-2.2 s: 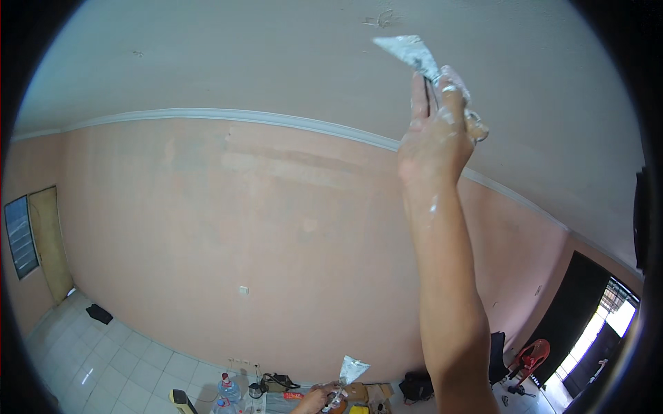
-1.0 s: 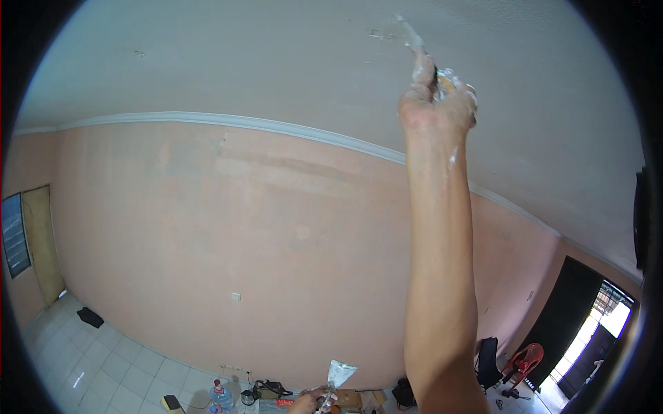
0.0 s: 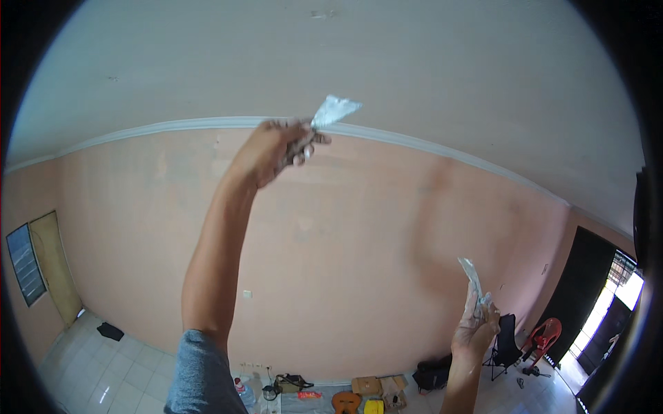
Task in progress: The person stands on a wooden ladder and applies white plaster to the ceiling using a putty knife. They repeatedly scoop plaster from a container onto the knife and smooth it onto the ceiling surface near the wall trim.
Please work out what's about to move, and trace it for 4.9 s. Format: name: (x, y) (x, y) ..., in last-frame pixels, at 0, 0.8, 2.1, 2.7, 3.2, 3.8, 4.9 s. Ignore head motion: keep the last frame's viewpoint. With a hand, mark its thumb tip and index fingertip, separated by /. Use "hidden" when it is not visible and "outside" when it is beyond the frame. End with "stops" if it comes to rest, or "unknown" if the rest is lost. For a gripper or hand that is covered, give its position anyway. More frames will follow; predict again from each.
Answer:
putty knife with wooden handle: (478, 289) (486, 299) (533, 379) (528, 375) (523, 387) (608, 286) hidden
putty knife with dark handle: (317, 122) (297, 16) (489, 330) (495, 358) (483, 378) hidden hidden
left hand: (307, 128)/(320, 128) (285, 4)/(288, 17) (481, 338)/(488, 332) (485, 367)/(492, 355) (468, 386)/(486, 376) (411, 404)/(410, 405) outside
right hand: (496, 304)/(486, 296) (503, 314)/(493, 308) (541, 391)/(541, 385) (540, 384)/(534, 379) (535, 395)/(530, 390) (618, 301)/(615, 294) unknown

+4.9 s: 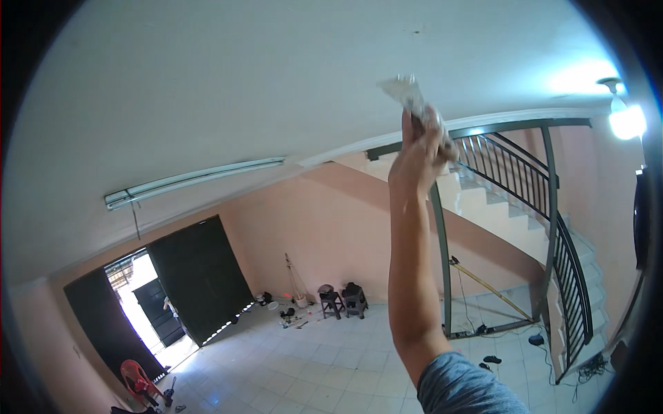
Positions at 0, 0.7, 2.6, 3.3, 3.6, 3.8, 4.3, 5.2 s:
putty knife with wooden handle: (416, 107) (430, 57) (444, 61) (359, 293) (339, 321) (337, 325) (310, 380) (312, 367)
putty knife with dark handle: hidden hidden hidden hidden outside (298, 399) outside outside
left hand: outside outside outside outside outside (294, 409)/(291, 396) outside/(269, 413) outside
right hand: (436, 118)/(423, 112) (444, 60)/(439, 58) (462, 60)/(460, 60) (377, 298)/(375, 289) (359, 326)/(356, 319) (360, 328)/(355, 324) (343, 383)/(335, 381) (337, 365)/(329, 364)

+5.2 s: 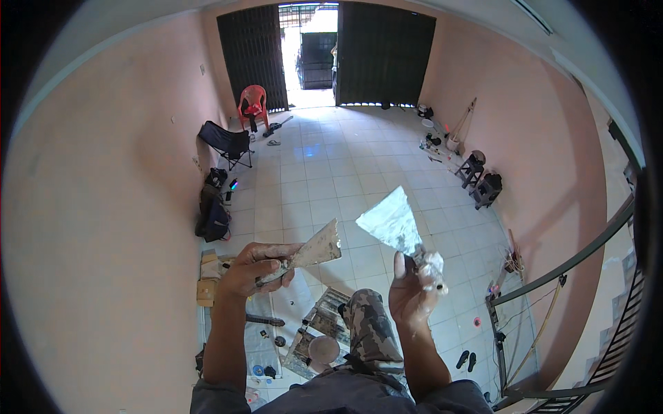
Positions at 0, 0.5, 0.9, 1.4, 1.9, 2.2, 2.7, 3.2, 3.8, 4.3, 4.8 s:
putty knife with wooden handle: (407, 240) (379, 251) (369, 261) (394, 261) (384, 265) (382, 265) (376, 264) (328, 261) (245, 283) (210, 298) (205, 313)
putty knife with dark handle: (294, 262) (309, 262) (304, 267) (300, 255) (314, 262) (319, 264) (321, 275) (255, 282) (246, 349) (244, 385) (208, 356)
left hand: (278, 266)/(300, 248) (292, 266)/(312, 252) (290, 271)/(306, 256) (291, 270)/(295, 245) (311, 277)/(310, 256) (317, 280)/(316, 257) (315, 289)/(322, 265) (260, 302)/(260, 293) (260, 385)/(260, 384) (251, 388)/(251, 386) (220, 362)/(217, 354)
right hand: (429, 271)/(425, 257) (403, 251)/(392, 252) (389, 259)/(385, 259) (419, 271)/(412, 262) (407, 274)/(401, 266) (403, 272)/(398, 266) (395, 267)/(389, 264) (349, 261)/(343, 257) (279, 276)/(269, 277) (238, 280)/(226, 284) (223, 304)/(217, 299)

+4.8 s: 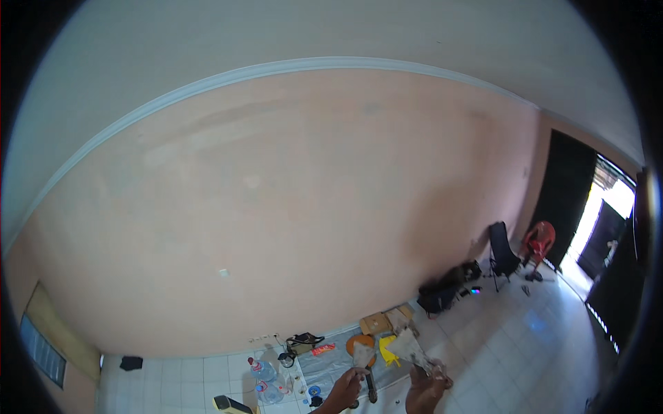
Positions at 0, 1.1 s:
putty knife with wooden handle: (417, 357) (391, 336)
putty knife with dark handle: (360, 365) (379, 327)
left hand: (360, 377)/(365, 373) (390, 342)/(396, 349)
right hand: (436, 368)/(435, 361) (414, 357)/(405, 348)

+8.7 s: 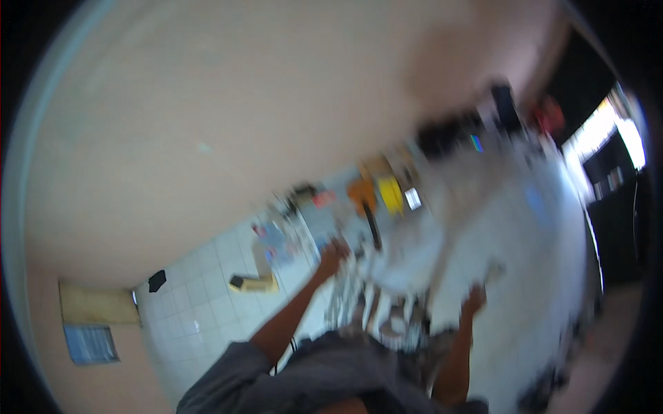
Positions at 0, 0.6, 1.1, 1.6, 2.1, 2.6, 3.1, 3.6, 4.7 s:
putty knife with wooden handle: (487, 278) (444, 327) (432, 334) (428, 331) (430, 333) (430, 331) (435, 334) (436, 332) (441, 317)
putty knife with dark handle: hidden (379, 297) (382, 308) (390, 303) (369, 257) (362, 229) (327, 233) (297, 240) hidden
round plaster container: (394, 331) (394, 331) (391, 330) (398, 321) (391, 272) (385, 238) (352, 238) (324, 239) hidden
left hand: (345, 247)/(347, 248) (381, 305)/(375, 305) (381, 317)/(378, 317) (389, 311)/(387, 308) (374, 266)/(374, 267) (368, 237)/(367, 239) (334, 237)/(335, 237) (303, 243)/(305, 243) (299, 244)/(302, 239)
right hand: (470, 293)/(473, 285) (434, 327)/(434, 324) (419, 331)/(423, 333) (422, 328)/(422, 336) (422, 328)/(421, 335) (423, 329)/(419, 335) (427, 330)/(424, 336) (426, 331)/(427, 335) (432, 319)/(434, 323)

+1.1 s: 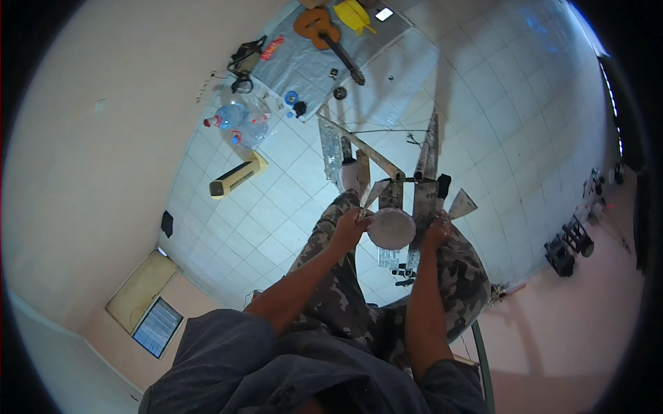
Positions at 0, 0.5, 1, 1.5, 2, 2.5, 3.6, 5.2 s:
putty knife with wooden handle: (453, 214) (446, 209) (449, 217) (450, 216) (457, 221) (459, 218) (462, 191) (463, 206)
putty knife with dark handle: (369, 202) (376, 198) (315, 139) (281, 102) (238, 132) (206, 167) hidden hidden
round plaster container: (392, 229) (397, 221) (360, 149) (327, 100) (275, 120) (235, 145) hidden hidden
left hand: (371, 218)/(368, 216) (377, 214)/(375, 205) (328, 152)/(330, 151) (297, 110)/(299, 113) (250, 133)/(255, 129) (216, 166)/(220, 162) (239, 143)/(238, 135) (253, 118)/(255, 116)
right hand: (435, 213)/(441, 212) (438, 208)/(441, 216) (438, 212)/(438, 218) (438, 216)/(436, 222) (445, 217)/(442, 222) (443, 217)/(446, 219) (449, 194)/(453, 196) (447, 204)/(455, 205)

